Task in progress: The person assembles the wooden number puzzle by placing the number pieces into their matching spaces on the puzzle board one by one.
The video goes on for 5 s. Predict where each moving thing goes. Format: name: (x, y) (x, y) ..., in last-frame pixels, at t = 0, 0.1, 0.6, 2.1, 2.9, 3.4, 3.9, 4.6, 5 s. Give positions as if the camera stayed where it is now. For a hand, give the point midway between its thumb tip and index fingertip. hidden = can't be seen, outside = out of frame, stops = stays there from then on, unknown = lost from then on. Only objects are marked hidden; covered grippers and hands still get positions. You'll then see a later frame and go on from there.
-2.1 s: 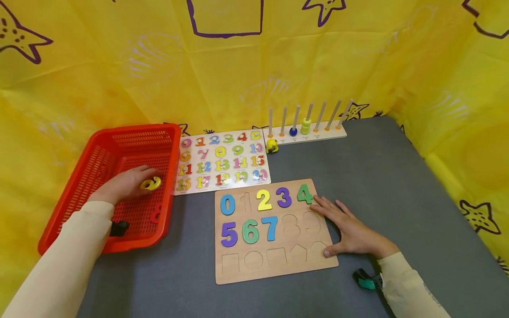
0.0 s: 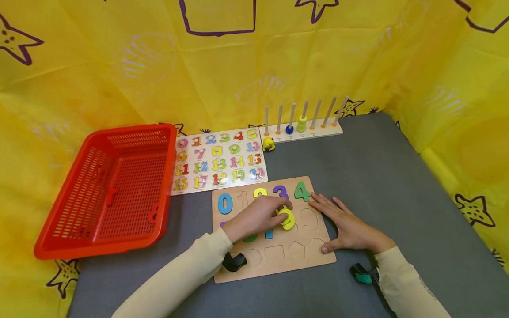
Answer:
yellow number 9 piece: (286, 219) (290, 220) (299, 223) (312, 219) stops
red number 1 piece: (112, 195) (112, 195) (112, 195) (112, 195) (112, 195) hidden hidden (121, 185) hidden
left hand: (287, 214) (292, 215) (299, 221) (303, 240) (265, 207) (147, 167) (107, 201) (116, 192) (113, 193)

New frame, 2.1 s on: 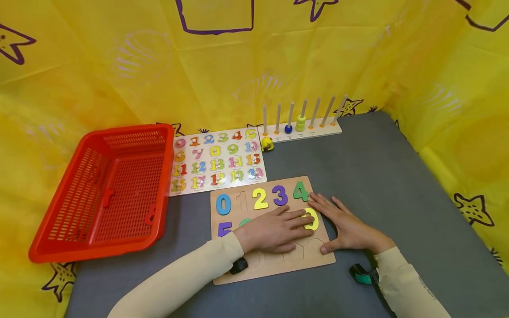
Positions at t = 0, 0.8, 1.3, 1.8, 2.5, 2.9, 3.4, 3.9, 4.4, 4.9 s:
red number 1 piece: (107, 198) (107, 198) hidden hidden (118, 186) hidden hidden hidden hidden (119, 199)
left hand: (303, 241) (264, 208) (144, 168) (104, 203) (113, 193) (110, 194) unknown

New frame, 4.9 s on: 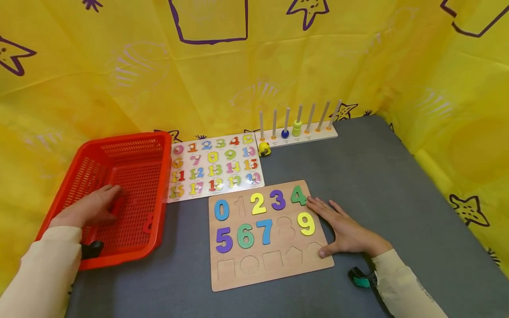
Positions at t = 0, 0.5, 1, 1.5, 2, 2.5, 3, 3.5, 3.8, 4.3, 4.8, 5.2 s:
red number 1 piece: (117, 206) (117, 202) (122, 186) (180, 184) (231, 202) (241, 206) stops
left hand: (115, 208) (119, 207) (125, 188) (181, 186) (232, 203) (244, 209) (243, 208) (243, 208) (239, 202) (149, 182) (136, 218) (139, 216)

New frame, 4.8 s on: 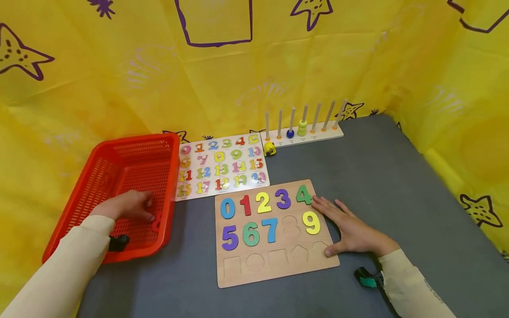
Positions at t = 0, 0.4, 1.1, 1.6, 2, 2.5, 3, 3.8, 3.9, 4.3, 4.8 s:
red number 8 piece: (157, 223) (156, 222) (159, 206) (143, 200) (143, 193) (144, 194) (150, 175) (262, 219) (271, 226) (290, 233) hidden
left hand: (146, 215) (149, 214) (157, 215) (136, 197) (143, 194) (144, 199) (153, 178) (265, 221) (275, 228) (293, 235) unknown

